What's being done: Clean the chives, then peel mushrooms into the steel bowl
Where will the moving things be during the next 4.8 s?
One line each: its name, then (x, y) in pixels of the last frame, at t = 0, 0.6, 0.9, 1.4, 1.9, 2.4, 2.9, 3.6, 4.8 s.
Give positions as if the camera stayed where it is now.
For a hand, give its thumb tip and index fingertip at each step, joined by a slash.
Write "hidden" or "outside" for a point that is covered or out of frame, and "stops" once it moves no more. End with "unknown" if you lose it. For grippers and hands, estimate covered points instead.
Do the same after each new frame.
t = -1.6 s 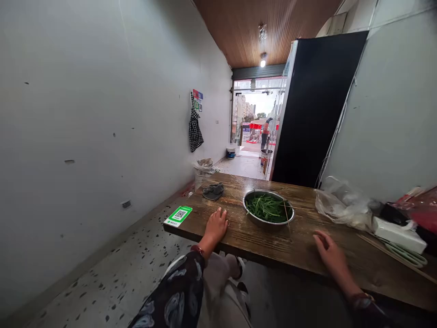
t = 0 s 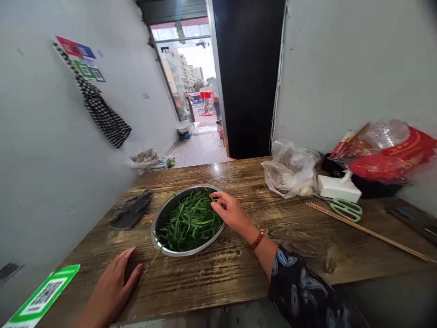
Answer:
steel bowl of chives: (189, 220) (199, 219) (217, 216) (218, 223) stops
thin bamboo skewer: (214, 202) (218, 204) (230, 196) (229, 194) (237, 190) (238, 189) (234, 193) (231, 196) (205, 203)
small bunch of chive strands: hidden (210, 200) (221, 189) (219, 190) (228, 184) (229, 184) (227, 187) (223, 190) (192, 198)
left hand: (139, 266)/(136, 251) (166, 226)/(161, 218) (184, 233)/(179, 216) (195, 211)/(197, 202) (208, 218)/(212, 212) (223, 219)/(221, 218) (213, 215)/(209, 197) (205, 207)/(208, 205) (176, 196)/(179, 196)
right hand: (212, 204)/(209, 198) (214, 207)/(211, 205) (225, 194)/(222, 191) (223, 193)/(222, 194) (232, 186)/(231, 186) (232, 187)/(231, 187) (229, 189)/(228, 190) (226, 192)/(225, 193) (194, 199)/(195, 201)

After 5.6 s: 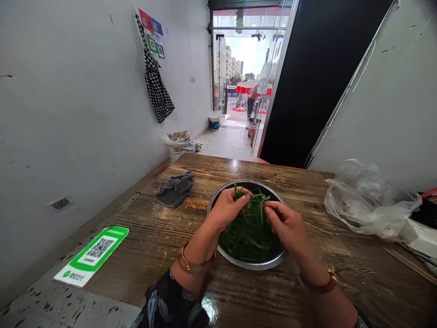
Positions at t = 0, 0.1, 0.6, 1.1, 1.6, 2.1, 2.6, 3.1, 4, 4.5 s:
thin bamboo skewer: (269, 213) (278, 211) (275, 212) (295, 207) (287, 230) (279, 220) (278, 218) (293, 216) (284, 228) (283, 224)
small bunch of chive strands: (261, 201) (270, 201) (264, 201) (284, 198) (277, 206) (268, 208) (271, 206) (255, 202) (266, 201) (277, 207)
left hand: (254, 196)/(252, 197) (254, 196)/(253, 199) (261, 208)/(264, 210) (239, 187)/(236, 174) (263, 204)/(267, 207) (259, 200)/(261, 195) (265, 207)/(270, 196) (254, 195)/(254, 186) (247, 188)/(249, 186) (255, 194)/(257, 185)
right hand: (266, 208)/(262, 207) (275, 203)/(269, 203) (267, 208)/(266, 209) (290, 198)/(289, 202) (277, 211)/(279, 216) (269, 215)/(270, 219) (271, 214)/(269, 216) (259, 230)/(259, 235) (269, 211)/(265, 212) (271, 211)/(265, 212)

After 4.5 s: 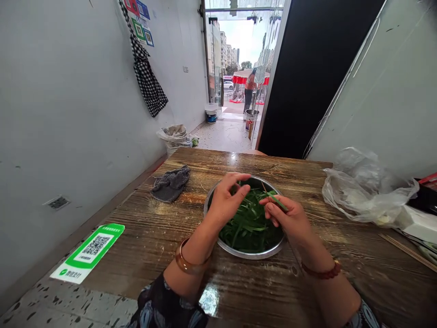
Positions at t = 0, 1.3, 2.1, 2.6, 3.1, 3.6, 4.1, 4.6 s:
thin bamboo skewer: (279, 216) (271, 214) (270, 213) (271, 212) (271, 213) (274, 213) (274, 213) (277, 212)
small bunch of chive strands: (272, 199) (259, 197) (259, 201) (261, 199) (260, 196) (262, 195) stops
left hand: (249, 186)/(251, 177) (256, 195)/(256, 199) (255, 196)/(255, 200) (257, 195)/(253, 202) (254, 200)/(261, 200) (244, 190)/(252, 175) (253, 194)/(253, 185) (254, 195)/(256, 197)
right hand: (266, 203)/(260, 204) (262, 205)/(256, 203) (263, 205)/(257, 204) (262, 205)/(258, 202) (261, 205)/(257, 202) (264, 203)/(258, 196) (264, 204)/(258, 196) (268, 201)/(263, 192)

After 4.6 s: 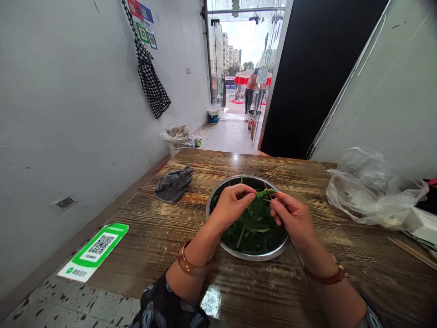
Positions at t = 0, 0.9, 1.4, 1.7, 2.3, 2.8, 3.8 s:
thin bamboo skewer: (280, 213) (277, 213) (274, 215) (275, 214) (273, 213) (276, 210) (296, 217)
small bunch of chive strands: (264, 194) (261, 195) (258, 196) (258, 196) (258, 199) (266, 196) (287, 191)
left hand: (256, 196)/(258, 198) (255, 195)/(256, 192) (254, 191)/(254, 191) (254, 191)/(254, 190) (249, 191)/(255, 192) (259, 200)/(267, 201) (257, 220)/(263, 220)
right hand: (271, 202)/(266, 193) (267, 203)/(260, 194) (264, 207)/(256, 196) (264, 206)/(256, 196) (264, 205)/(257, 196) (267, 202)/(264, 187) (295, 190)/(295, 186)

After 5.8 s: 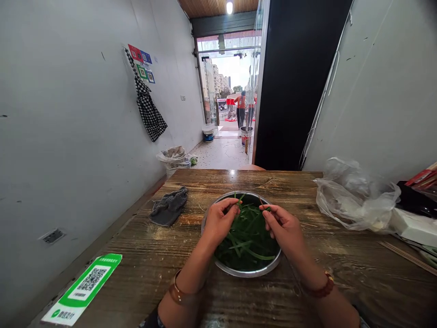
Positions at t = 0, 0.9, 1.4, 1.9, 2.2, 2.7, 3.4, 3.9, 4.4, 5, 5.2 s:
thin bamboo skewer: (271, 224) (276, 222) (276, 225) (276, 232) (277, 232) (274, 236) (281, 240) (277, 235) (270, 235) stops
small bunch of chive strands: (260, 210) (269, 208) (259, 206) (257, 210) (259, 212) (257, 215) (273, 211) (263, 213) (252, 211) stops
left hand: (239, 205)/(243, 204) (235, 231)/(240, 233) (241, 210)/(241, 204) (242, 210)/(245, 206) (239, 213)/(246, 208) (243, 219)/(253, 204) (240, 207)/(250, 204) (242, 209)/(246, 209) (248, 212)/(250, 209) stops
right hand: (264, 211)/(259, 210) (267, 208)/(263, 206) (268, 209)/(264, 206) (265, 212)/(262, 209) (266, 212)/(262, 209) (257, 220)/(255, 214) (267, 211)/(266, 211) (263, 215)/(258, 207) (255, 224)/(251, 215) stops

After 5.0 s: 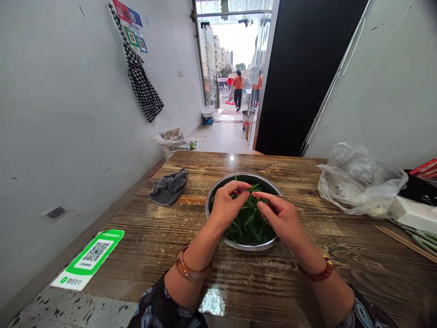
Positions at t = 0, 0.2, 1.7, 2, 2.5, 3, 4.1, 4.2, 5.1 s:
thin bamboo skewer: (272, 215) (272, 215) (273, 209) (282, 207) (280, 206) (270, 211) stops
small bunch of chive strands: (254, 193) (254, 192) (268, 195) (277, 194) (276, 194) (263, 198) (258, 201) (258, 201) (254, 196)
left hand: (248, 193)/(252, 189) (248, 193)/(252, 189) (236, 182)/(239, 178) (236, 190)/(239, 188) (236, 200)/(236, 200) (245, 191)/(243, 188) (246, 192)/(246, 193) (246, 193)/(245, 193) (249, 194)/(253, 191)
right hand: (258, 204)/(252, 196) (258, 203)/(251, 196) (263, 197)/(264, 191) (278, 191)/(279, 185) (272, 194)/(274, 188) (259, 203)/(258, 195) (256, 206)/(254, 199) (257, 207)/(254, 199) (258, 207)/(252, 194)

